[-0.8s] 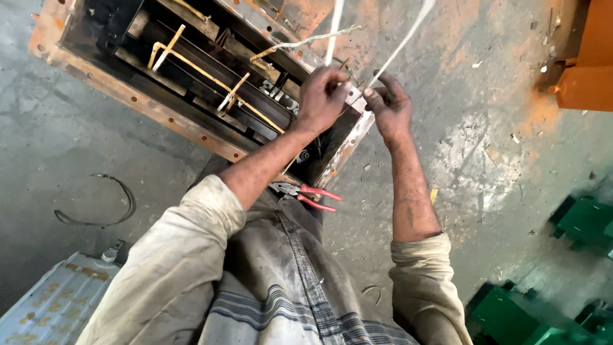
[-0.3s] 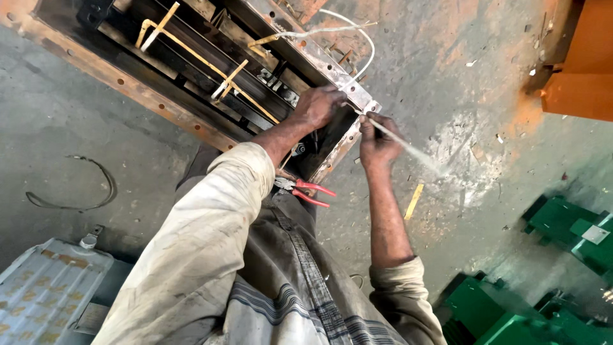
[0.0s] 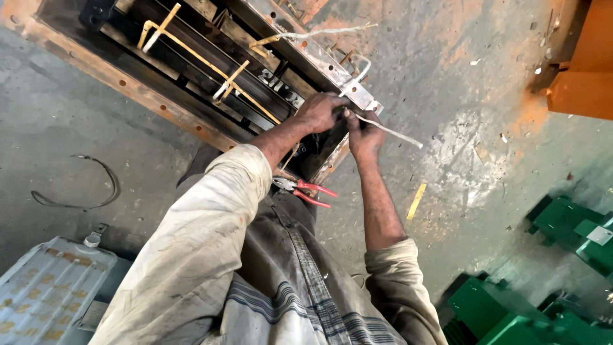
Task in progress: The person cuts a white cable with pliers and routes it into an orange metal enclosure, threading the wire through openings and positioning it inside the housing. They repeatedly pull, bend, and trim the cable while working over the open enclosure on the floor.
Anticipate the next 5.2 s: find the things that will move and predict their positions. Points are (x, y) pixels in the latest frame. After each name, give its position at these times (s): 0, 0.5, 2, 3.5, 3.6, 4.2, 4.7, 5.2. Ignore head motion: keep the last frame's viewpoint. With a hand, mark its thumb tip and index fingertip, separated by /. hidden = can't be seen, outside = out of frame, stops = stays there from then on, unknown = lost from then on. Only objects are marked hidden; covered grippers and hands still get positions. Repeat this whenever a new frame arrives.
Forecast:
long white cable: (365, 67) (357, 65) (376, 149) outside outside outside outside outside
short white cable: (391, 131) (380, 123) (385, 132) stops
left hand: (348, 113)/(353, 99) (341, 107)/(349, 98) (317, 192)/(325, 155) outside outside outside outside outside
right hand: (346, 104)/(353, 101) (346, 102)/(353, 102) (344, 188)/(342, 169) outside outside outside outside outside

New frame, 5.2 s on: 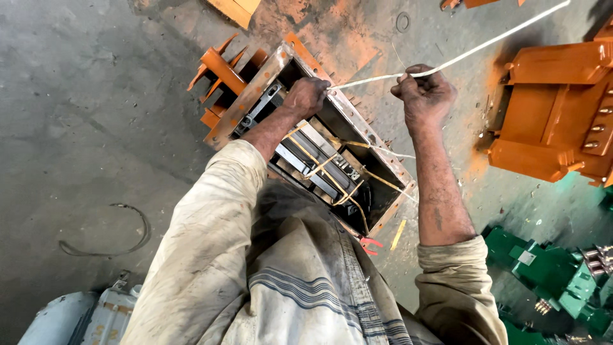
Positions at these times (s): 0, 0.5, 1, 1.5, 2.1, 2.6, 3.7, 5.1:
long white cable: (441, 67) (437, 72) (425, 191) (428, 245) (355, 241) (350, 246) (335, 279) (374, 328)
red-handled pliers: (368, 244) (368, 244) (368, 244) (368, 244) (356, 243) (335, 284) (307, 306) (315, 329)
left hand: (334, 86)/(340, 76) (334, 83)/(340, 72) (346, 183)/(346, 168) (382, 253)/(380, 248) (342, 258)/(340, 258) (334, 263)/(332, 262) (317, 294)/(316, 288) outside/(355, 326)
right hand: (403, 64)/(406, 57) (396, 67)/(400, 60) (381, 193)/(386, 191) (376, 248)/(381, 246) (368, 256)/(374, 245) (340, 311)/(350, 297) (302, 343)/(297, 320) outside/(309, 333)

